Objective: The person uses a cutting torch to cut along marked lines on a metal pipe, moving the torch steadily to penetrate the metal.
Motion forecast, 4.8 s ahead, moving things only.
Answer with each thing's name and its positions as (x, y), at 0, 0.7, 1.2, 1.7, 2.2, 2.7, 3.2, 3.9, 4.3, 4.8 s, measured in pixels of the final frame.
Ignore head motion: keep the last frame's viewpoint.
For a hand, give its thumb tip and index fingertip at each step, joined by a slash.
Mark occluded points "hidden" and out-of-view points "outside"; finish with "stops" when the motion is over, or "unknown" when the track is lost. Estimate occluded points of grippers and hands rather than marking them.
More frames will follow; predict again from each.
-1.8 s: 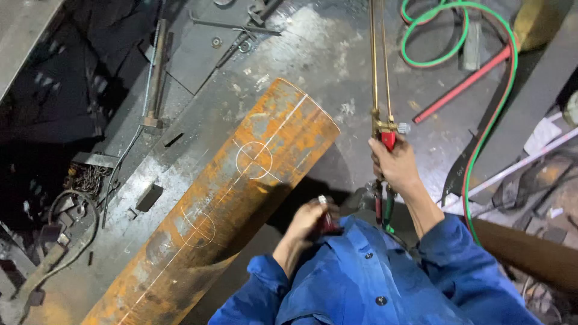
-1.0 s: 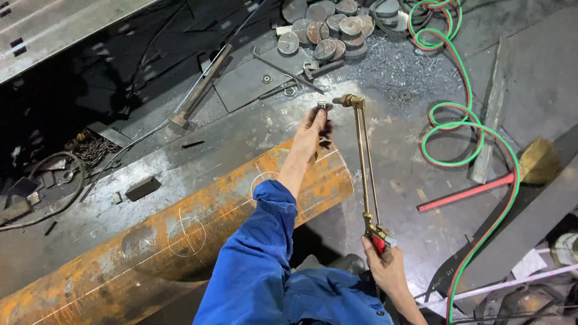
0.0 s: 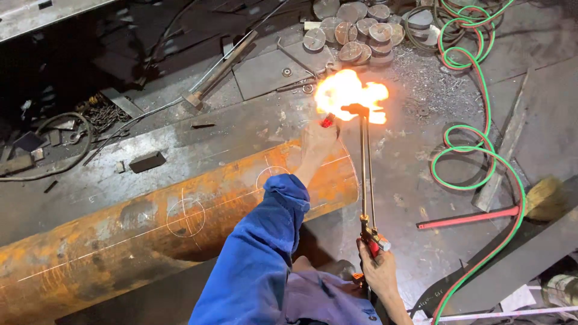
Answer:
brass cutting torch with red handle: (368, 212) (371, 194) (368, 195) (366, 194) (365, 194) (364, 193) (368, 184) (352, 170) stops
small red lighter: (327, 120) (347, 247) (350, 250) (348, 249) (347, 248) (341, 241) (315, 245) (299, 318) (311, 235) hidden
left hand: (338, 119)/(330, 134) (359, 252)/(351, 258) (358, 257)/(353, 256) (356, 254)/(350, 254) (358, 252)/(348, 255) (350, 239)/(346, 244) (320, 251)/(315, 246) outside/(304, 324) (326, 237)/(314, 244) (344, 148)/(340, 158)
right hand: (360, 243)/(362, 245) (358, 220)/(364, 228) (355, 219)/(362, 220) (357, 218)/(361, 220) (357, 217)/(358, 221) (353, 216)/(357, 224) (359, 211)/(362, 223) (350, 190)/(357, 203) (347, 186)/(355, 181) (353, 193)/(369, 172)

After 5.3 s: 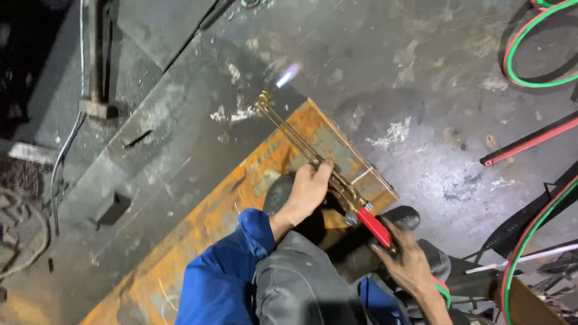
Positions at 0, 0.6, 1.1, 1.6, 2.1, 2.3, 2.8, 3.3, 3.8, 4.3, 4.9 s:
brass cutting torch with red handle: (341, 187) (328, 170) (336, 176) (340, 182) (329, 175) (323, 167) (304, 166) (325, 180) stops
left hand: (328, 160)/(331, 174) (321, 139)/(323, 155) (318, 144)/(324, 168) (319, 171)/(328, 176) (336, 187)/(336, 190) (337, 188)/(337, 190) (315, 183)/(319, 185) (331, 191)/(332, 195) (341, 225)/(343, 225) (345, 237)/(343, 238) (347, 238)/(343, 241)
right hand: (373, 246)/(388, 216) (374, 259)/(387, 234) (388, 250)/(393, 223) (381, 257)/(384, 227) (367, 250)/(371, 225) (354, 227)/(359, 204) (339, 223)/(341, 200) (360, 247)/(362, 231) (360, 240)/(366, 232) stops

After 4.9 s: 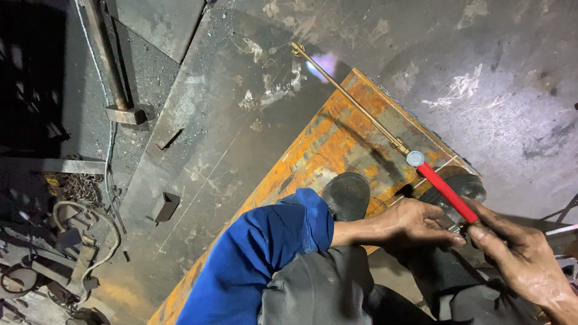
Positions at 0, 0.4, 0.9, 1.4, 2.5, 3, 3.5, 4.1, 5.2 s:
brass cutting torch with red handle: (404, 150) (403, 153) (411, 156) (415, 162) (424, 167) (429, 170) (410, 172) (420, 173) (415, 170)
left hand: (455, 242)/(446, 232) (456, 246)/(450, 234) (463, 249)/(450, 246) (465, 257)/(441, 253) (432, 192)/(434, 189) (433, 199)/(425, 183) (420, 206)/(427, 178) (423, 204)/(433, 173) (417, 204)/(429, 174)
right hand: (474, 231)/(478, 209) (472, 233)/(477, 211) (481, 243)/(483, 220) (480, 244)/(487, 224) (494, 249)/(491, 229) (494, 258)/(494, 230) (485, 269)/(493, 233) (484, 275)/(495, 240) (477, 270)/(479, 246)

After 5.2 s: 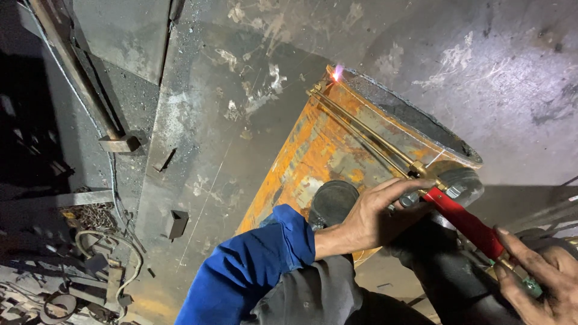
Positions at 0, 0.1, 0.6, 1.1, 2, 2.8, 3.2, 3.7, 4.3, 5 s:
right hand: (498, 270)/(499, 244) (501, 271)/(504, 237) (499, 270)/(503, 236) (496, 268)/(501, 236) (497, 263)/(504, 233) (498, 266)/(504, 235) (495, 267)/(499, 239) (498, 268)/(499, 240) (495, 265)/(504, 235) (502, 270)/(504, 238)

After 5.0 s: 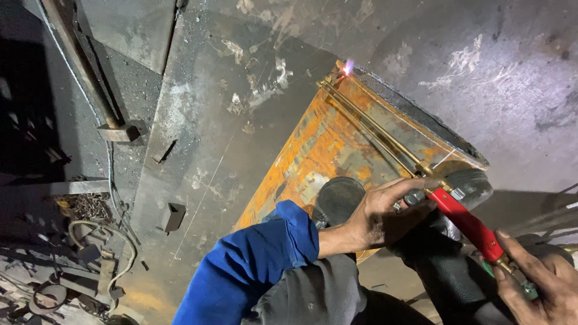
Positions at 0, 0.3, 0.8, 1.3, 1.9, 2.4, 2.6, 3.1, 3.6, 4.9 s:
brass cutting torch with red handle: (424, 172) (424, 172) (419, 177) (414, 175) (422, 177) (414, 175) stops
left hand: (429, 212)/(435, 183) (427, 215)/(426, 177) (443, 230)/(445, 225) (450, 241)/(464, 239) (431, 207)/(437, 205) (430, 202)/(430, 205) (428, 202)/(430, 203) (426, 202)/(428, 204) (429, 206)/(430, 204) (469, 258)/(480, 249)
right hand: (503, 273)/(506, 241) (497, 270)/(490, 263) (497, 271)/(500, 272) (492, 279)/(483, 268) (493, 273)/(508, 241) (492, 273)/(499, 237) (489, 269)/(495, 237) (489, 259)/(495, 225) (487, 259)/(487, 231) (484, 260)/(488, 234)

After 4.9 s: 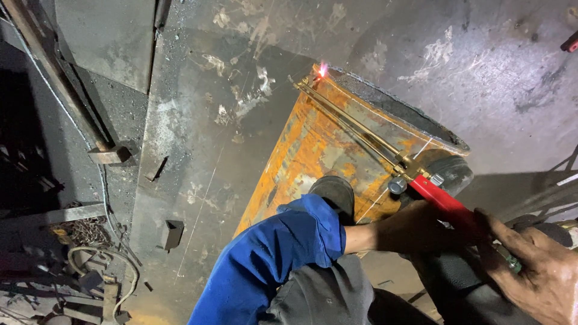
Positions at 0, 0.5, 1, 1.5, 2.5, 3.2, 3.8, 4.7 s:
left hand: (464, 244)/(474, 235) (463, 243)/(473, 232) (427, 199)/(431, 196) (426, 191)/(423, 198) (428, 195)/(430, 195) (424, 195)/(425, 197) (395, 182)/(401, 176) (401, 199)/(408, 178)
right hand: (481, 246)/(483, 220) (482, 246)/(487, 213) (488, 250)/(481, 231) (491, 247)/(490, 216) (490, 249)/(492, 248) (497, 258)/(486, 246) (492, 257)/(492, 216) (489, 246)/(492, 247)

